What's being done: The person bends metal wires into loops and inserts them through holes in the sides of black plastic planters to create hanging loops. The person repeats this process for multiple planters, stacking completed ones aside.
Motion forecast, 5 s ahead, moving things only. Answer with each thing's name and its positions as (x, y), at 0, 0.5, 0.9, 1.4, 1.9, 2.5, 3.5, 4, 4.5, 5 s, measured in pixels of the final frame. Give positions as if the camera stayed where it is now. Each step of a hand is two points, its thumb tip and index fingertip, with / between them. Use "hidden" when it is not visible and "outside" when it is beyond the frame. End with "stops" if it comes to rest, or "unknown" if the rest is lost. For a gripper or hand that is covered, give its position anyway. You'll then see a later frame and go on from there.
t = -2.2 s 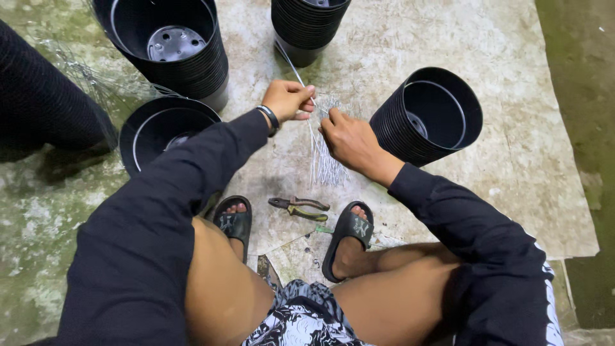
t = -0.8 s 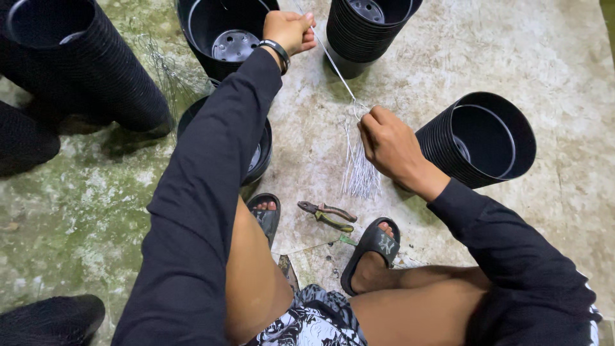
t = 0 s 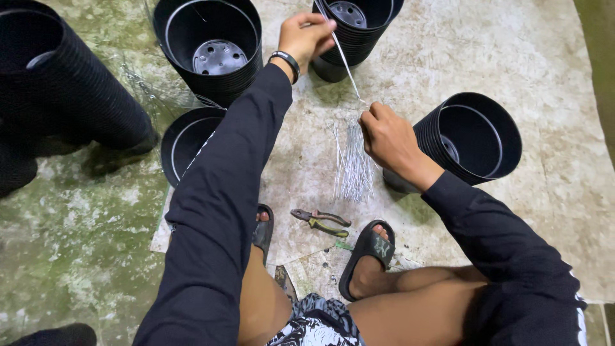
three-legged metal wire hanger: (336, 42) (372, 55) (350, 41) (319, 42) (316, 35) (300, 39) (299, 40) (304, 30) (364, 42) (344, 102)
left hand: (340, 15)/(334, 18) (382, 69)/(379, 73) (363, 37)/(361, 45) (317, 11)/(319, 18) outside outside/(286, 0) outside outside outside (390, 51)/(384, 51)
right hand: (364, 126)/(367, 124) (372, 104)/(379, 107) (370, 106)/(373, 104) (366, 121)/(366, 115) (359, 108)/(367, 114) (357, 125)/(364, 123) (371, 133)/(371, 150) (354, 166)/(354, 145) (364, 184)/(360, 146) (379, 139)/(383, 126)

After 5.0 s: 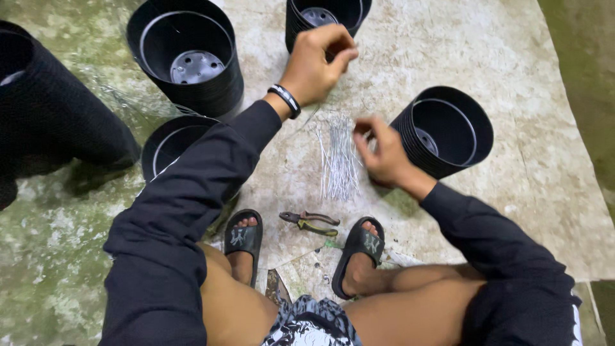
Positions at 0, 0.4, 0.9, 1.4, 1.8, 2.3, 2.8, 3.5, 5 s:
three-legged metal wire hanger: (315, 104) (314, 123) (305, 125) (284, 122) (278, 116) (276, 111) (280, 105) (271, 104) (329, 98)
left hand: (355, 51)/(349, 51) (370, 107)/(366, 103) (367, 116)/(362, 110) (367, 103)/(363, 103) (363, 102)/(359, 101) (362, 102)/(356, 100) (359, 101)/(354, 99) (355, 107)/(351, 104) (345, 85)/(347, 87)
right hand: (356, 138)/(358, 124) (377, 112)/(377, 102) (373, 112)/(376, 112) (374, 102)/(376, 105) (368, 106)/(369, 103) (374, 100)/(375, 103) (364, 114)/(369, 96) (361, 111)/(364, 107) (347, 87)/(355, 89)

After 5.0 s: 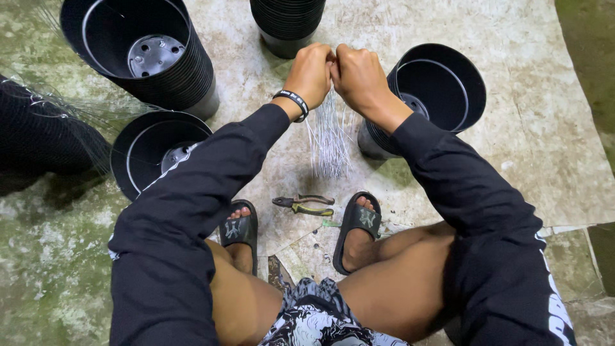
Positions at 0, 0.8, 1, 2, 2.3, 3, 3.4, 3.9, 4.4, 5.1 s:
three-legged metal wire hanger: (312, 77) (290, 65) (284, 71) (336, 73) (338, 76) (337, 75) (338, 75) (337, 74) (341, 74) (354, 71)
left hand: (328, 59)/(331, 61) (255, 57)/(259, 59) (272, 71)/(271, 75) (332, 77)/(340, 63) (332, 79)/(342, 64) (337, 80)/(342, 67) (330, 79)/(346, 60) (331, 78)/(344, 61) (331, 77)/(334, 66) (336, 97)/(332, 89)
right hand: (331, 61)/(341, 63) (348, 81)/(361, 66) (315, 94)/(317, 61) (331, 97)/(324, 100) (334, 99)/(328, 103) (333, 96)/(331, 101) (336, 97)/(337, 102) (336, 92)/(334, 92) (340, 92)/(340, 95) (362, 60)/(361, 65)

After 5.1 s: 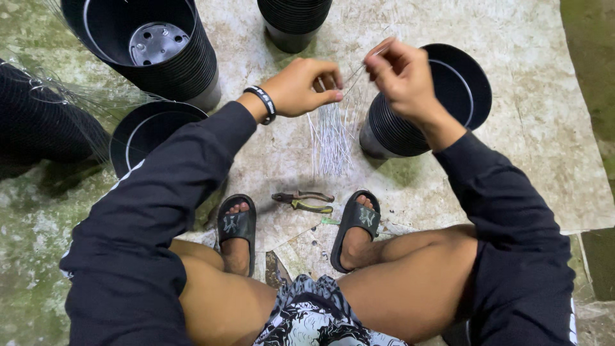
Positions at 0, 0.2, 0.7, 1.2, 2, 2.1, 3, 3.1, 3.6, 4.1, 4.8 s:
three-legged metal wire hanger: (360, 69) (382, 60) (354, 66) (322, 63) (275, 23) (274, 23) (344, 75) (346, 76) (401, 49) (394, 50) (394, 40)
left hand: (340, 96)/(337, 87) (314, 105)/(305, 100) (353, 85)/(349, 62) (324, 52)/(319, 49) (271, 6)/(271, 15) (269, 5)/(270, 14) (339, 77)/(339, 59) (340, 82)/(341, 66) (288, 88)/(289, 116) (292, 77)/(282, 93) (286, 68)/(275, 72)
right hand: (370, 58)/(368, 63) (412, 30)/(412, 41) (357, 54)/(360, 59) (340, 81)/(332, 65) (344, 135)/(349, 134) (345, 136)/(350, 136) (346, 76)/(347, 72) (347, 76)/(348, 77) (435, 31)/(430, 43) (444, 29)/(443, 42) (435, 25)/(436, 35)

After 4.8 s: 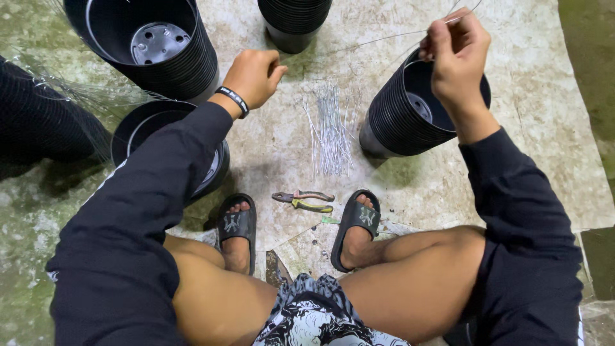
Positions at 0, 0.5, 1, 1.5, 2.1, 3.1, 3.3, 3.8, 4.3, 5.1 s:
three-legged metal wire hanger: (394, 38) (366, 60) hidden hidden outside (546, 46) (549, 82) (508, 117) (398, 85) (390, 75)
black plastic planter: (439, 93) (439, 93) (439, 93) (442, 97) (455, 87) (341, 220) stops
left hand: (285, 67)/(274, 70) (282, 67)/(273, 80) (319, 107)/(317, 99) (423, 121)/(427, 121) (419, 128)/(430, 126) (284, 314)/(317, 301) (293, 312)/(332, 304) (254, 201)/(265, 190) (230, 165)/(241, 156) (231, 156)/(239, 146)
right hand: (436, 23)/(436, 33) (385, 51)/(391, 56) unknown

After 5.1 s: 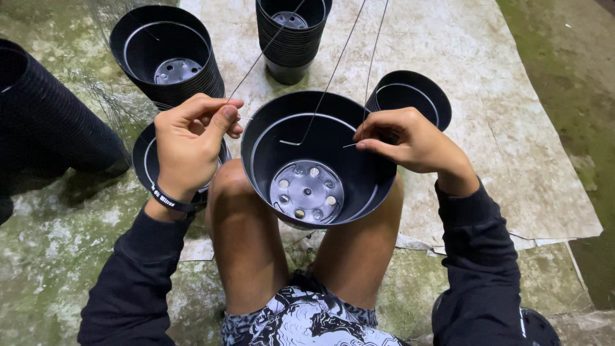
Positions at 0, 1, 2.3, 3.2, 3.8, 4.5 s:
three-legged metal wire hanger: (341, 48) (295, 53) (253, 63) (288, 58) (330, 43) (357, 56)
black plastic planter: (317, 163) (298, 172) (295, 179) (295, 176) (309, 175) (314, 171)
left hand: (233, 107)/(239, 102) (260, 122)/(267, 123) (258, 123)/(265, 122) (254, 120)/(261, 117) (262, 126)/(268, 122) (278, 134)/(281, 129)
right hand: (361, 149)/(357, 140) (382, 157)/(382, 153) (362, 164)/(365, 160) (365, 161)/(368, 154) (381, 144)/(381, 137) (372, 141)/(374, 124)

